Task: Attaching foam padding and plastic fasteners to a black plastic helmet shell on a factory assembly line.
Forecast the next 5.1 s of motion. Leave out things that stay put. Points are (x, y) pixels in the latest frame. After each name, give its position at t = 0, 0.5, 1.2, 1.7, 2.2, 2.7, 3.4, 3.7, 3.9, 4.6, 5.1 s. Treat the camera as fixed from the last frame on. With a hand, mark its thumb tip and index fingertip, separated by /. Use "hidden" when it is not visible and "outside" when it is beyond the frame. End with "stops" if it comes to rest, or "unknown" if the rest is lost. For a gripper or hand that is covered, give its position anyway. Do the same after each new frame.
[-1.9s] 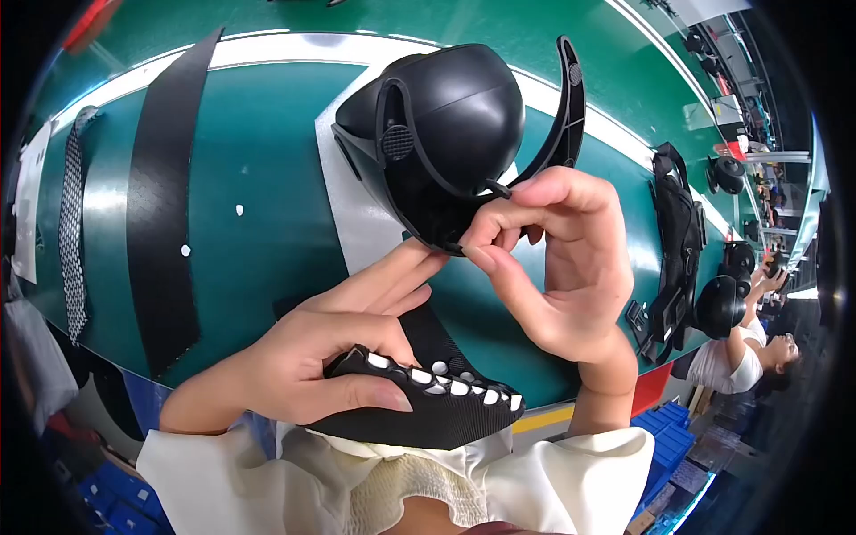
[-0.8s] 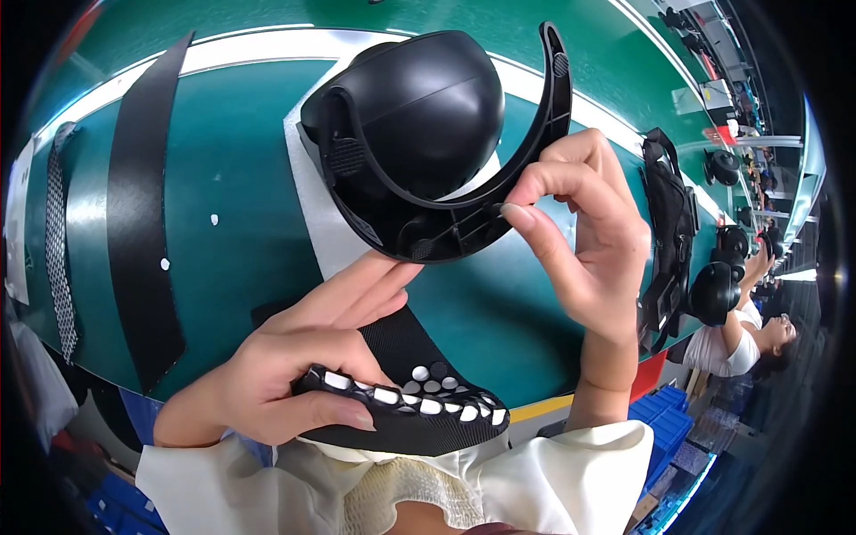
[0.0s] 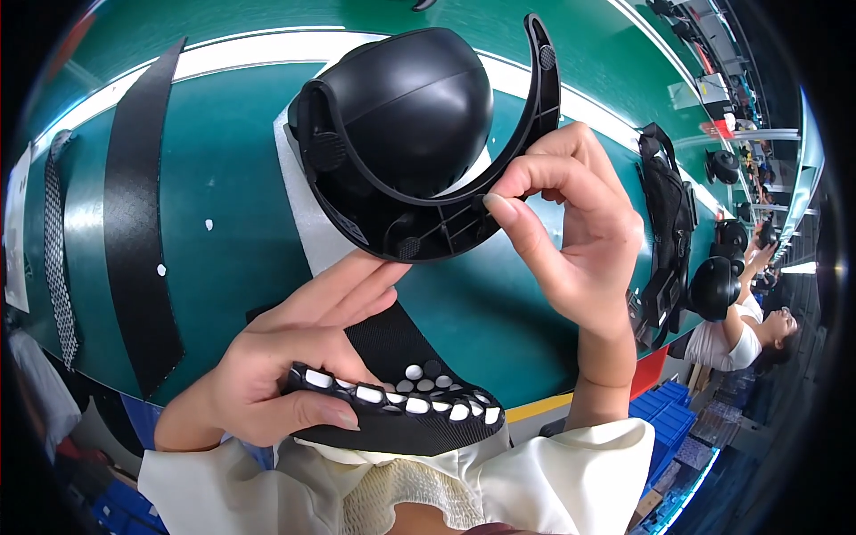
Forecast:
black plastic shell with crescent base: (417, 138) (409, 137) (404, 135) (411, 131) (411, 131) (411, 131) (412, 132) (400, 127) stops
black sheet of adhesive foam pads: (399, 409) (392, 408) (392, 401) (354, 368) (359, 379) (387, 374) (422, 368) (417, 370) (412, 364) stops
left hand: (363, 427)/(372, 395) (353, 415)/(356, 389) (354, 395)/(361, 370) (346, 371)/(316, 324) (356, 374)/(356, 356) (396, 366)/(373, 339) (408, 395)/(423, 358) (402, 394)/(412, 363) (394, 382)/(401, 347) (401, 390)/(407, 353) (399, 390)/(406, 351)
right hand: (498, 204)/(507, 192) (520, 223)/(538, 155) (414, 244)/(401, 239) (422, 369)/(434, 287) (466, 384)/(446, 353) (485, 361)/(470, 358) (488, 234)/(517, 203) (478, 221)/(552, 188) (486, 216)/(546, 101) (546, 171)/(548, 151) (537, 181)/(532, 170)

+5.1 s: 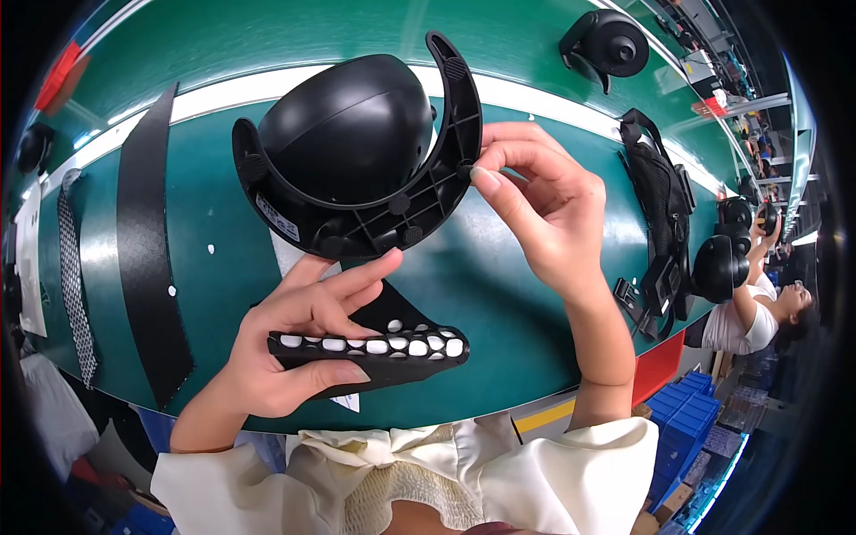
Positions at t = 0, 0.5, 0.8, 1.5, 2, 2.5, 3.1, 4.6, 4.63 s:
black plastic shell with crescent base: (354, 151) (355, 150) (356, 151) (328, 153) (352, 160) outside (477, 1) (632, 46) (632, 46)
black sheet of adhesive foam pads: (377, 353) (379, 348) (375, 354) (362, 355) (376, 356) (366, 340) (330, 327) (321, 331) (317, 333)
left hand: (368, 378)/(372, 342) (377, 376)/(348, 343) (374, 383)/(350, 344) (359, 356)/(353, 331) (401, 365)/(387, 339) (380, 341)/(371, 317) (312, 317)/(313, 287) (298, 323)/(290, 286) (296, 329)/(286, 291)
right hand: (483, 178)/(477, 168) (470, 172)/(470, 170) (462, 165)/(513, 170) (437, 182)/(425, 144) (460, 177)/(441, 143) (472, 19)/(483, 9) (450, 62)/(461, 42) (763, 320)/(763, 284) (763, 315)/(763, 279)

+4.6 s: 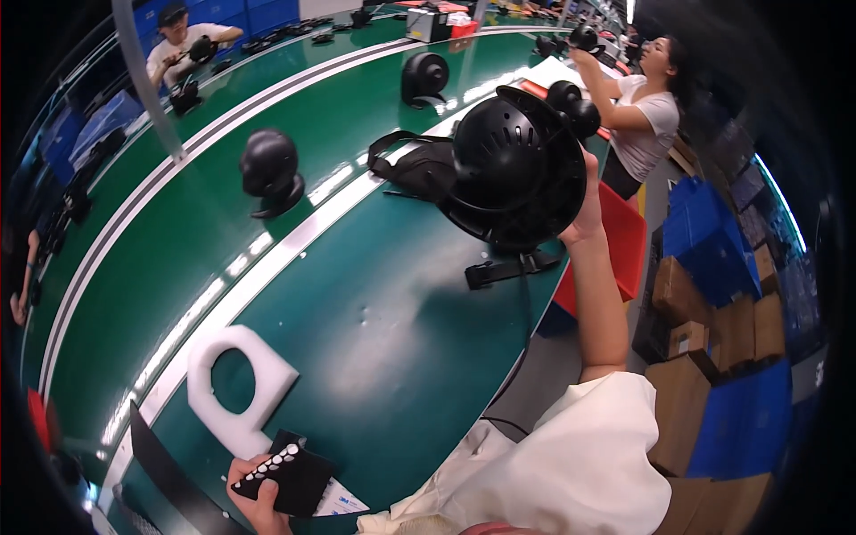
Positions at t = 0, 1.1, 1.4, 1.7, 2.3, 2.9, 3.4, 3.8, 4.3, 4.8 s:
black plastic shell with crescent base: (512, 166) (227, 391) (226, 384) (226, 384) (226, 384) (226, 384) (222, 396) (216, 401) (213, 405) (226, 391)
black sheet of adhesive foam pads: (289, 476) (237, 492) (246, 482) (238, 485) (248, 499) (260, 497) (285, 479) (280, 479) (283, 475) (287, 475)
left hand: (272, 479)/(260, 466) (228, 495)/(224, 484) (244, 491)/(226, 479) (251, 497)/(214, 472) (256, 492)/(243, 484) (274, 488)/(258, 489) (262, 474)/(272, 466) (262, 481)/(273, 476) (268, 475)/(266, 466) (257, 482)/(258, 464)
right hand: (586, 148)/(546, 133) (269, 375)/(204, 327) (231, 394)/(194, 362) (249, 481)/(224, 471) (256, 485)/(233, 487) (276, 496)/(262, 495) (191, 391)/(160, 361) (187, 394)/(155, 372) (204, 429)/(155, 390) (236, 328)/(239, 329)

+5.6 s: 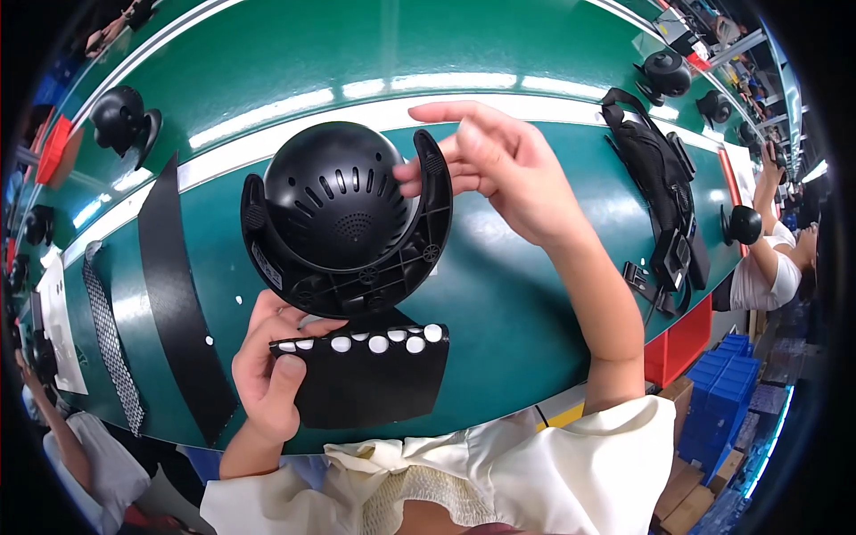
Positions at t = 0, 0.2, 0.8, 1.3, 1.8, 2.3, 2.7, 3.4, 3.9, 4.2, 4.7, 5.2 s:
black plastic shell with crescent base: (345, 214) (345, 217) (339, 213) (339, 213) (339, 213) (327, 219) (325, 217) (341, 216) stops
black sheet of adhesive foam pads: (370, 374) (365, 367) (350, 359) (329, 389) (361, 377) (388, 388) (392, 389) (392, 386) (399, 379) (402, 377) (394, 376) (355, 357)
left hand: (294, 354)/(311, 350) (291, 342)/(308, 344) (302, 379)/(280, 356) (334, 390)/(341, 369) (349, 348)/(338, 334) (373, 390)/(369, 371) (371, 384)/(363, 370) (370, 389)/(369, 369) (383, 404)/(387, 382) (376, 405)/(384, 381) (365, 397)/(377, 375) (306, 370)/(305, 357)
right hand: (441, 154)/(422, 123) (440, 164)/(416, 139) (391, 340)/(377, 243) (373, 376)/(351, 354) (409, 366)/(397, 372) (360, 290)/(323, 245) (356, 325)/(323, 306) (424, 267)/(425, 261) (411, 262)/(412, 256) (418, 266)/(414, 265) (418, 263)/(390, 245) (429, 372)/(407, 283)

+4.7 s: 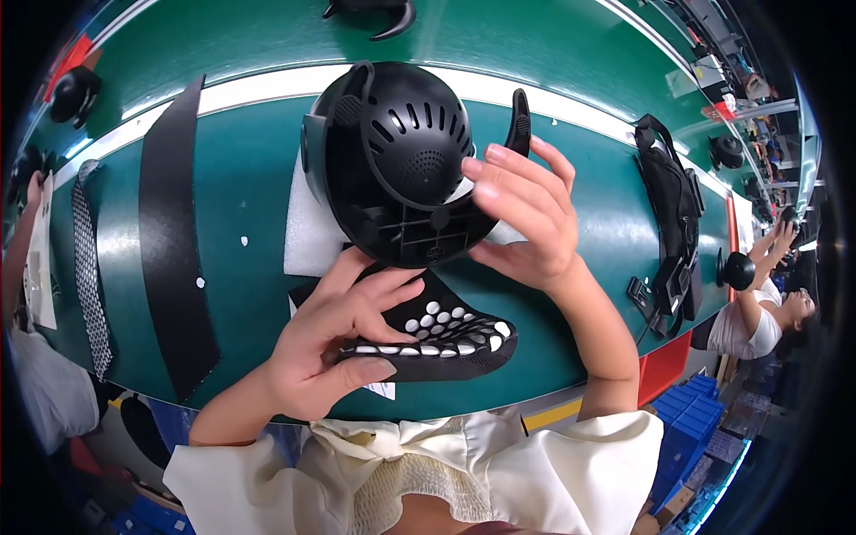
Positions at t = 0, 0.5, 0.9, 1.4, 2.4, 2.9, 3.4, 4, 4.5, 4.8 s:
black sheet of adhesive foam pads: (431, 346) (392, 320) (391, 327) (390, 328) (396, 326) (411, 351) (419, 343) (418, 346) stops
left hand: (393, 367)/(411, 343) (333, 327)/(328, 313) (374, 336)/(362, 310) (377, 337)/(363, 318) (371, 324)/(356, 305) (397, 350)/(392, 328) (407, 374)/(413, 350) (402, 378)/(408, 354) (396, 377)/(405, 348) (390, 370)/(397, 344)
right hand: (465, 230)/(452, 202) (486, 343)/(484, 240) (447, 316)/(464, 289) (484, 329)/(471, 302) (457, 293)/(462, 334) (502, 261)/(558, 214) (460, 244)/(490, 188) (451, 247)/(455, 214) (448, 283)/(453, 275) (455, 275)/(484, 278)

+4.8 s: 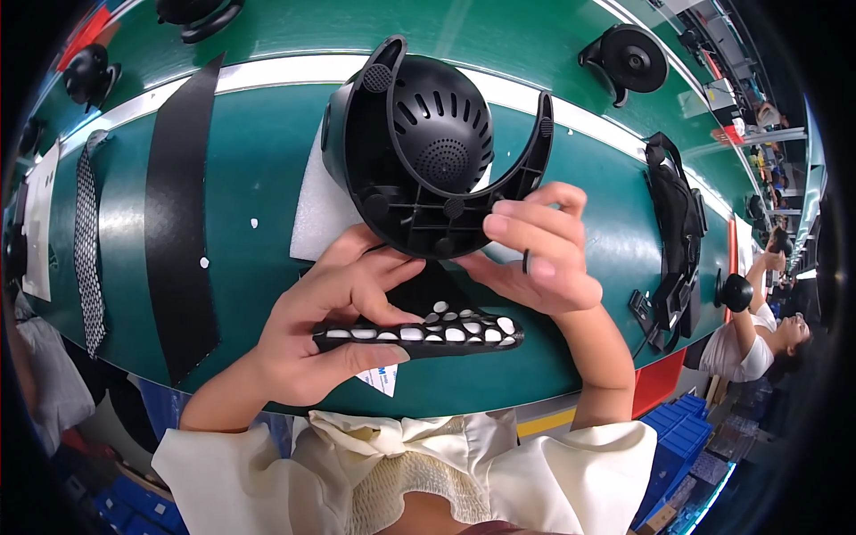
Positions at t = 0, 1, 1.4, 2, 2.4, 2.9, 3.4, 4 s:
black plastic shell with crescent base: (421, 150) (425, 144) (435, 142) (444, 147) (436, 140) (459, 141) (436, 150) (661, 77)
black sheet of adhesive foam pads: (425, 332) (419, 322) (422, 320) (420, 319) (411, 305) (395, 317) (411, 326) (403, 338)
left hand: (401, 355)/(412, 328) (391, 342)/(385, 314) (395, 343)/(390, 306) (388, 346)/(386, 312) (378, 328)/(372, 299) (360, 329)/(342, 300) (389, 340)/(389, 315) (381, 354)/(366, 326)
right hand: (471, 264)/(502, 267) (464, 272)/(453, 242) (554, 208)/(560, 193) (524, 217)/(527, 204) (516, 253)/(524, 211) (463, 207)/(444, 200) (485, 187)/(456, 199) (589, 69)/(614, 66)

